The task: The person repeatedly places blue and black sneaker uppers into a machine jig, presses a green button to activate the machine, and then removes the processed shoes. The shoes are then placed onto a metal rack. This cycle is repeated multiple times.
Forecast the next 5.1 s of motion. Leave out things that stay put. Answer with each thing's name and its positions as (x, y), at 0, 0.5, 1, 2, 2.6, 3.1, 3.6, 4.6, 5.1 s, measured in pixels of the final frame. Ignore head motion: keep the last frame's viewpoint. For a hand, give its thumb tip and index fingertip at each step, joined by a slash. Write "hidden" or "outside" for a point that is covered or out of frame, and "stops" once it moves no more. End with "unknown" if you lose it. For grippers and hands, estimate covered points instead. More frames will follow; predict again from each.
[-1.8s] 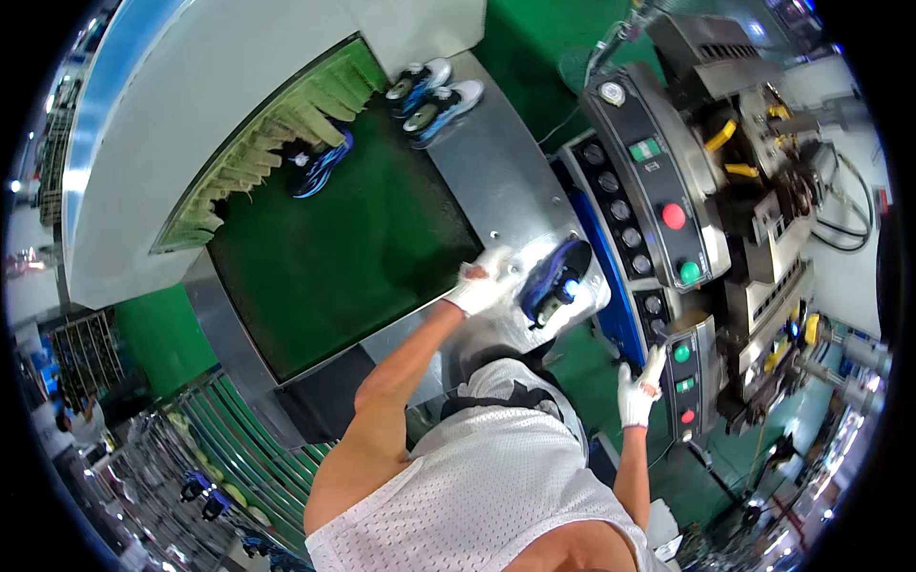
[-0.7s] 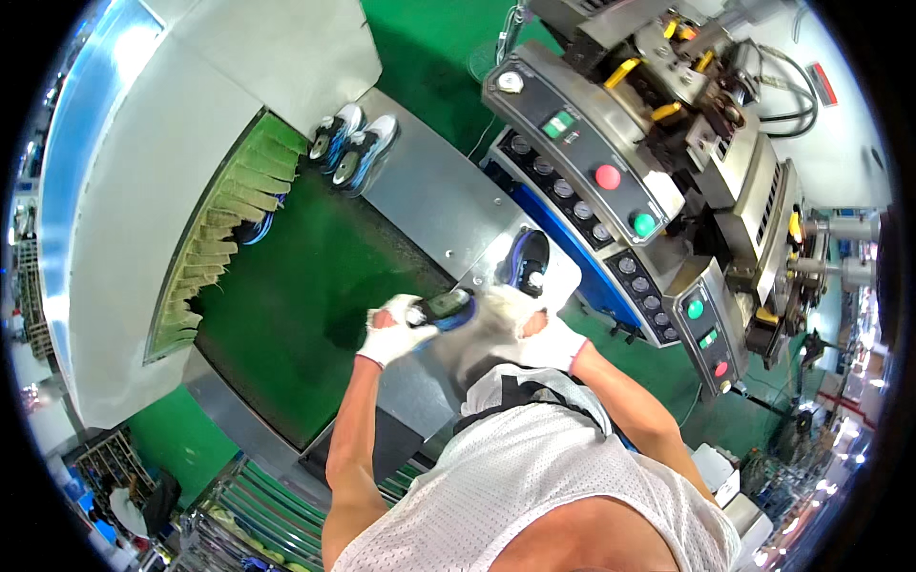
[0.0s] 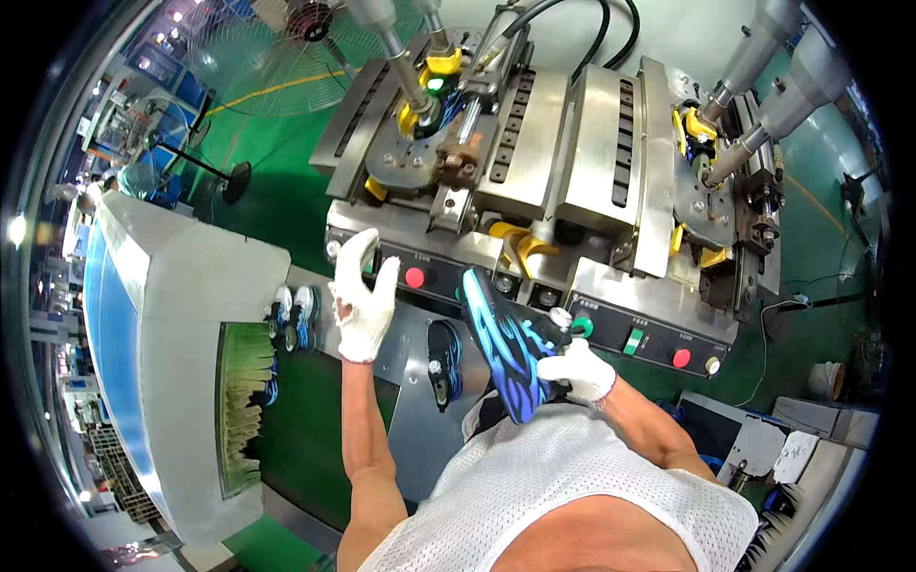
black sneaker with purple-blue sole: (445, 363) (445, 363) (445, 363) (445, 363) (445, 363) (445, 363) (452, 358) (702, 565) (727, 556)
black sneaker with purple-blue sole: (508, 343) (558, 291) (563, 276) (467, 121) (440, 118) (409, 138) hidden hidden hidden
black sneaker with purple-blue sole: (445, 107) (445, 107) (435, 111) (408, 387) (409, 380) (413, 375) (415, 373) (753, 496) (756, 505)
left hand: (395, 263)/(373, 237) (435, 137)/(420, 119) (439, 103)/(412, 92) (425, 411)/(400, 407) (431, 401)/(408, 398) (436, 392)/(409, 387) (420, 390)/(401, 384) (739, 510)/(760, 484) (707, 504)/(721, 484)
right hand: (533, 369)/(520, 335) (572, 338)/(556, 303) (579, 320)/(573, 306) (453, 102)/(460, 102) (424, 114)/(435, 107) (478, 316)/(465, 277) (453, 370)/(472, 364) (694, 568)/outside (733, 545)/(738, 552)

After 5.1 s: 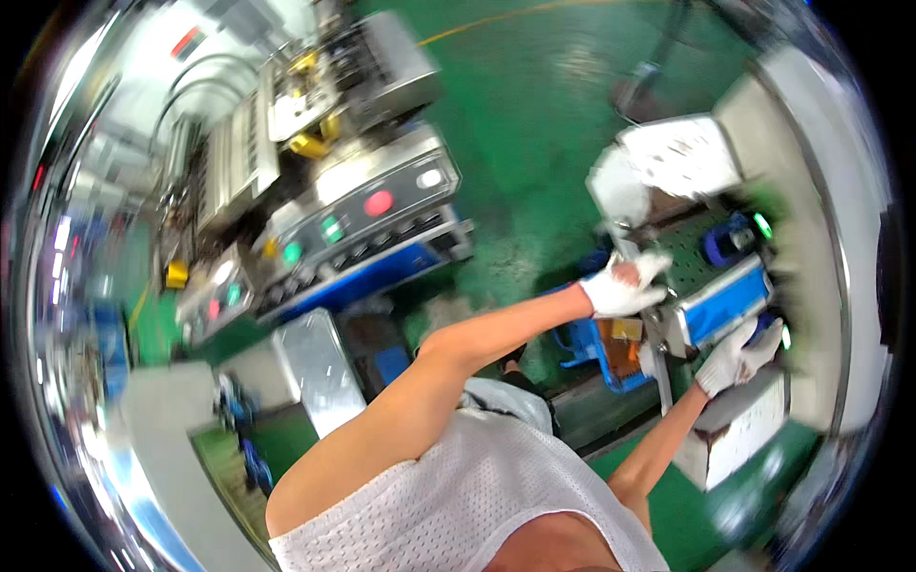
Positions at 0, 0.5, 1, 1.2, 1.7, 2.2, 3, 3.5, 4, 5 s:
black sneaker with purple-blue sole: (766, 329) (766, 352) (766, 373) stops
black sneaker with purple-blue sole: hidden hidden outside outside outside outside (343, 520) (315, 358) stops
left hand: (654, 294)/(655, 261) (326, 414)/(322, 413) (418, 452)/(424, 453) (441, 456)/(450, 460) outside outside (335, 511)/(335, 513) (312, 482)/(304, 489) outside outside
right hand: (749, 310)/(770, 313) (435, 342)/(430, 324) (356, 363)/(346, 352) (354, 372)/(342, 362) (344, 364)/(343, 355) (352, 348)/(350, 338) (364, 502)/(348, 494) (320, 359)/(318, 335) (309, 334)/(315, 309) (295, 445)/(282, 430)

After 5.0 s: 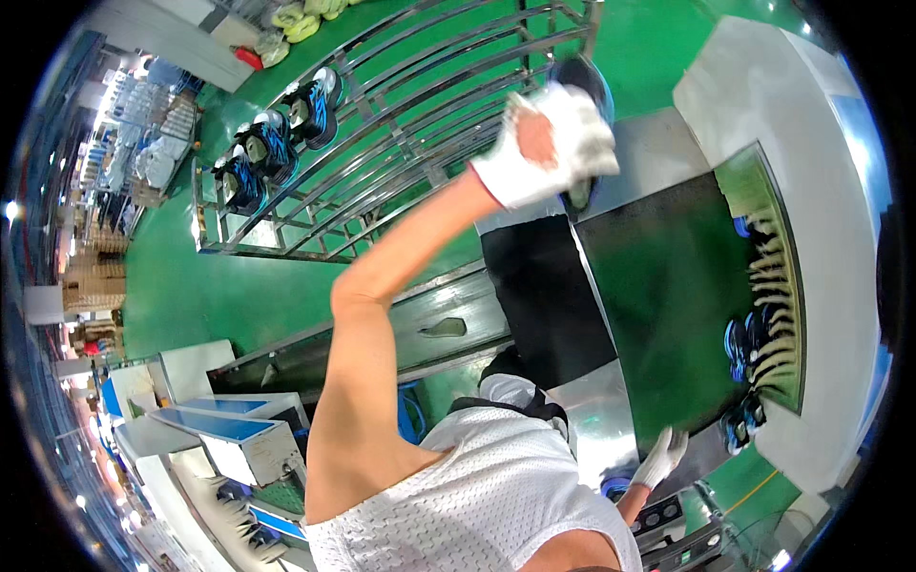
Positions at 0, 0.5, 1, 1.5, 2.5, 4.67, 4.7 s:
black sneaker with purple-blue sole: (580, 129) (636, 448) (619, 462) (603, 468) (619, 469) stops
white-toed black and blue sneaker: (268, 146) (268, 146) (268, 146) (268, 146) (240, 167) (667, 480) (667, 481)
white-toed black and blue sneaker: (733, 432) (733, 432) (733, 432) (733, 432) (733, 432) (695, 426) (691, 430)
left hand: (608, 173)/(603, 154) (616, 465)/(622, 458) (612, 429)/(625, 415) (492, 312)/(486, 287) (257, 160)/(230, 181) (683, 423)/(695, 398) (678, 426)/(690, 399)
right hand: (668, 433)/(682, 434) (593, 458)/(616, 454) (593, 460)/(619, 465) (606, 466)/(624, 469) (629, 466)/(643, 479) (653, 477)/(656, 473) (651, 478)/(655, 474)

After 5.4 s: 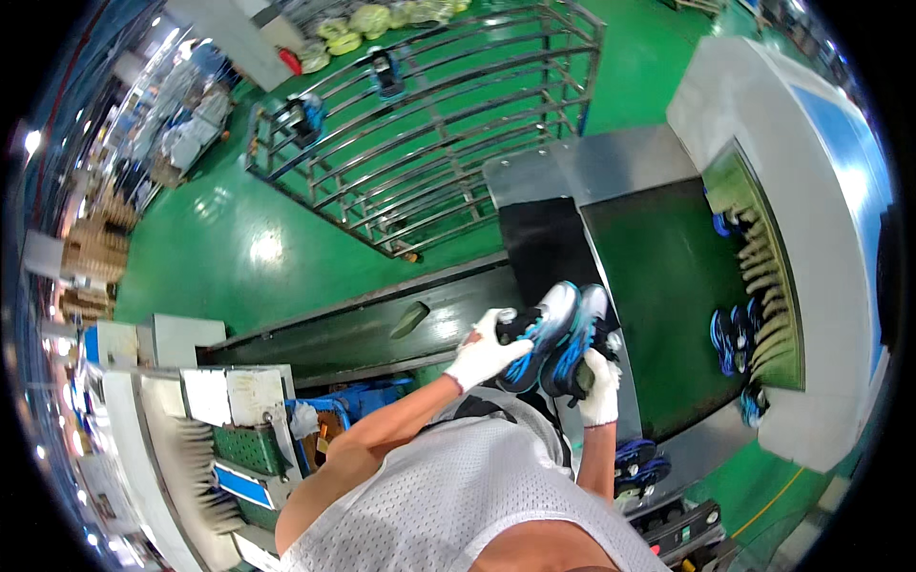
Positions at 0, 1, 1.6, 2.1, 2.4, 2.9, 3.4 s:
white-toed black and blue sneaker: (577, 343) (256, 461) (196, 436) (211, 435) (211, 435) hidden hidden
white-toed black and blue sneaker: (535, 336) (260, 518) (230, 500) (229, 504) (229, 504) hidden hidden
left hand: (530, 347)/(507, 315) (277, 522)/(274, 540) (247, 494)/(239, 506) (282, 423)/(261, 415) (417, 337)/(396, 309) (337, 140)/(312, 133) (317, 93)/(311, 95)
right hand: (589, 355)/(583, 346) (289, 448)/(280, 416) (225, 444)/(227, 421) (483, 360)/(497, 343) (593, 367)/(611, 359) (584, 396)/(601, 401) (564, 415)/(578, 425)

